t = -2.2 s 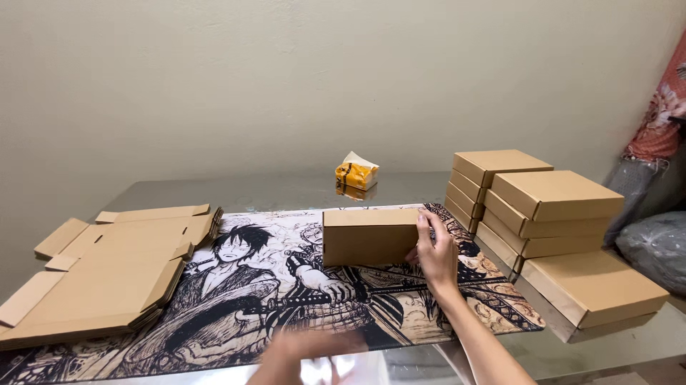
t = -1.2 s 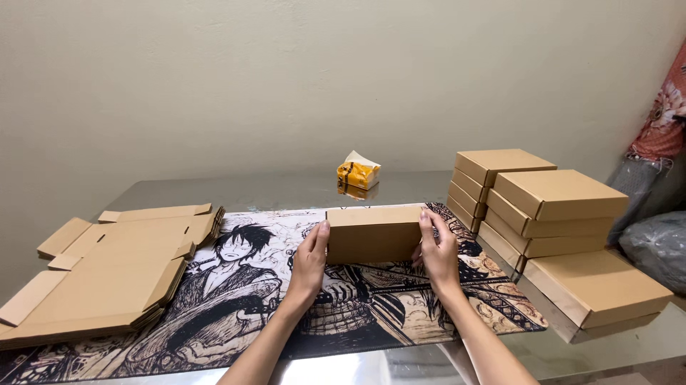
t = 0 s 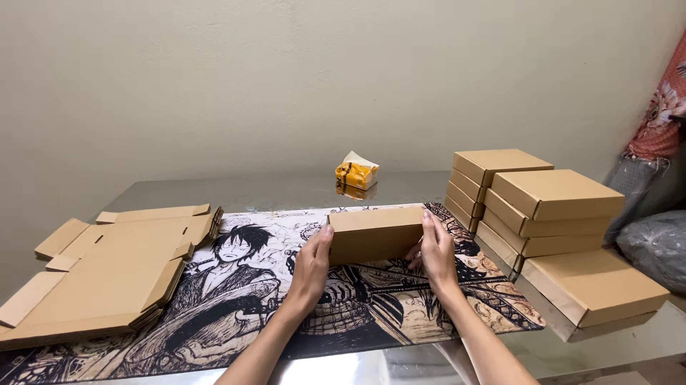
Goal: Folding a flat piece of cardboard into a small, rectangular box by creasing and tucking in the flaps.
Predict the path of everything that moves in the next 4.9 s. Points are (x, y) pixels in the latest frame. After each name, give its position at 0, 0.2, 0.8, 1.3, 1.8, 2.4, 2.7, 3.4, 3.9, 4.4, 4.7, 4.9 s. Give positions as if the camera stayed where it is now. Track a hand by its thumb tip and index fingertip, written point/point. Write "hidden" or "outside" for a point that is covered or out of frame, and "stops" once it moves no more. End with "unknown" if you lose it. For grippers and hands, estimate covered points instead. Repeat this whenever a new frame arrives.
folded cardboard box: (376, 235) (377, 235) (377, 229) (376, 229) (368, 222) (372, 222) (373, 223) (385, 221) stops
left hand: (329, 224)/(327, 224) (329, 224)/(327, 222) (334, 223)/(328, 216) (335, 224)/(329, 218) (322, 221)/(306, 218) (329, 221)/(319, 220) (335, 225)/(323, 222) (350, 234)/(339, 225) (351, 237)/(342, 227) (350, 237)/(340, 225) (351, 237)/(335, 223) (350, 237)/(334, 223)
right hand: (428, 214)/(418, 212) (429, 215)/(416, 213) (431, 214)/(418, 210) (429, 213)/(419, 210) (422, 209)/(415, 220) (424, 211)/(418, 214) (424, 211)/(419, 213) (439, 204)/(425, 212) stops

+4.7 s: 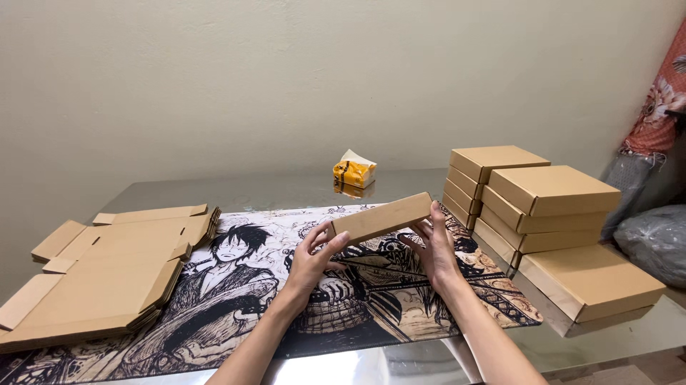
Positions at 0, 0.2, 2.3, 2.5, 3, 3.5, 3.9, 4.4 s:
folded cardboard box: (383, 218) (383, 218) outside (662, 231) (629, 242) (610, 258) (612, 261) (597, 260)
left hand: (347, 235)/(332, 222) (346, 236)/(330, 221) (170, 307)/(154, 283) (171, 304)/(155, 278) (170, 304)/(155, 279) stops
right hand: (438, 201)/(422, 209) (438, 200)/(422, 210) outside (668, 237)/(674, 240) (627, 246)/(654, 245) (629, 253)/(653, 275) (662, 261)/outside (644, 265)/(671, 266)

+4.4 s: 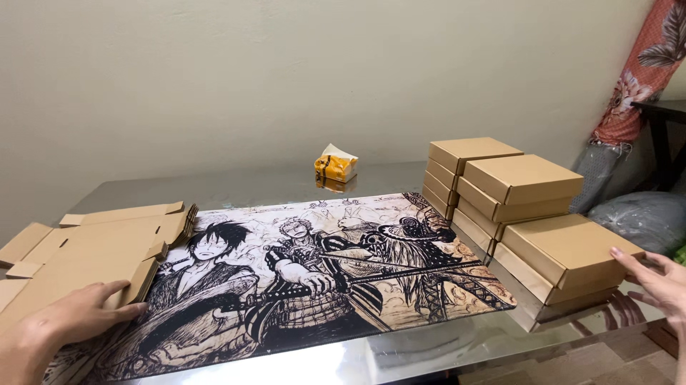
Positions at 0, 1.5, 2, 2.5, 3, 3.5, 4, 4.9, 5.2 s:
flat cardboard box blank: (85, 269) (84, 269) (87, 250) (81, 225) (266, 194) (334, 248) stops
left hand: (146, 305)/(128, 283) (107, 319)/(96, 317) (82, 275)/(77, 291) (67, 228)/(68, 252) (263, 284)/(281, 258) (288, 311)/(321, 292) (252, 308)/(286, 292) (252, 305)/(280, 292) (252, 305)/(280, 292)
right hand: (614, 251)/(638, 252) (421, 271)/(419, 253) (422, 271)/(420, 254) (422, 271)/(419, 253) (423, 271)/(420, 254) (449, 253)/(447, 247) (449, 270)/(429, 250) (448, 274)/(423, 254) (449, 275)/(423, 255)

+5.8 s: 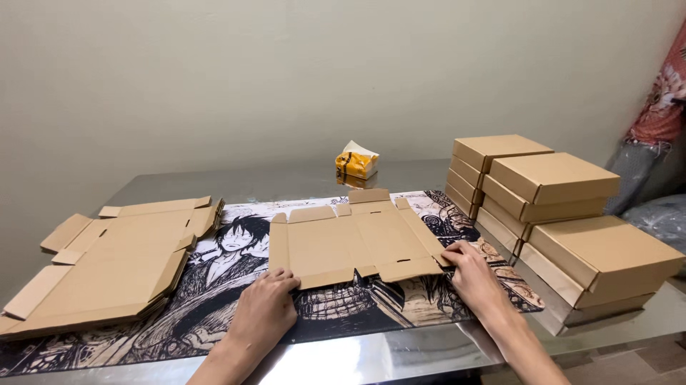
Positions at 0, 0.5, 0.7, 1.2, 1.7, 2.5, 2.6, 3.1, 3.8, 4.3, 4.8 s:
flat cardboard box blank: (355, 240) (354, 239) (355, 239) (354, 239) (354, 239) (324, 248) (323, 249) (325, 250) (333, 251) stops
left hand: (279, 298)/(298, 285) (283, 297)/(297, 291) (285, 296)/(298, 290) (285, 296)/(296, 294) (285, 297)/(296, 294) (345, 313)/(350, 274) (357, 321)/(364, 280) (361, 316)/(373, 297) (375, 309)/(372, 319) (375, 312)/(386, 293) (376, 312)/(387, 290)
right hand: (463, 271)/(443, 252) (474, 275)/(444, 248) (471, 274)/(437, 252) (464, 274)/(436, 254) (464, 276)/(433, 262) (438, 290)/(403, 269) (434, 288)/(401, 272) (440, 284)/(411, 261) (410, 279)/(404, 266) (402, 285)/(401, 274) (396, 288)/(390, 276)

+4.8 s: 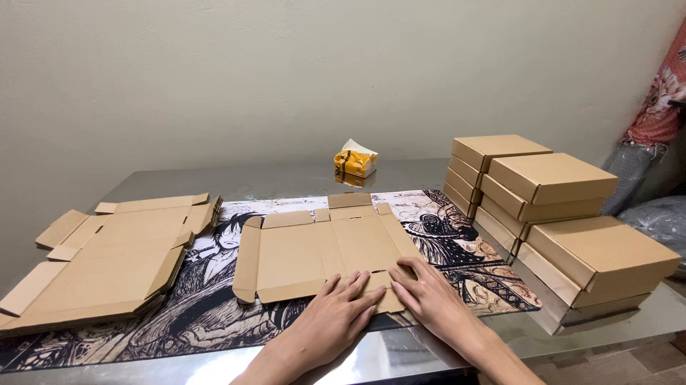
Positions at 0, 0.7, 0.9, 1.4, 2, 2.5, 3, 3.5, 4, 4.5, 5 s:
flat cardboard box blank: (330, 250) (329, 250) (330, 250) (330, 250) (330, 249) (334, 246) (342, 242) (342, 242) (346, 241) stops
left hand: (374, 310)/(386, 289) (373, 311)/(385, 287) (374, 309)/(386, 288) (375, 313)/(379, 293) (372, 309)/(384, 288) (379, 306)/(383, 296) (381, 311)/(385, 290) (380, 308)/(373, 283) (377, 306)/(368, 284) (378, 306)/(376, 293) (378, 306)/(373, 288)
right hand: (394, 287)/(388, 275) (392, 292)/(382, 268) (391, 291)/(387, 265) (392, 292)/(385, 269) (396, 292)/(392, 267) (399, 290)/(398, 266) (406, 282)/(409, 279) (411, 277)/(416, 285) (417, 275)/(420, 277) (423, 275)/(422, 282) (428, 268)/(432, 289)

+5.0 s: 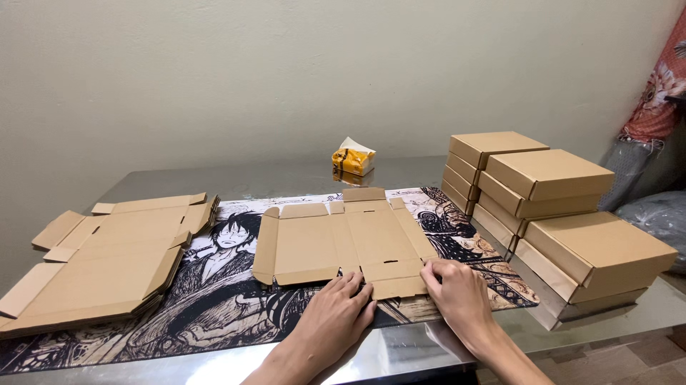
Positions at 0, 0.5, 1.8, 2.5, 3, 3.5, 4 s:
flat cardboard box blank: (345, 238) (346, 238) (371, 234) (371, 235) (365, 239) (371, 240) (371, 239)
left hand: (376, 304)/(371, 286) (376, 306)/(371, 286) (376, 307)/(370, 273) (380, 310)/(373, 278) (383, 313)/(386, 292) stops
right hand: (425, 266)/(430, 286) (422, 268)/(420, 272) (408, 281)/(412, 277) (400, 285)/(401, 267) (409, 280)/(403, 260) (421, 270)/(422, 247) (424, 272)/(406, 255)

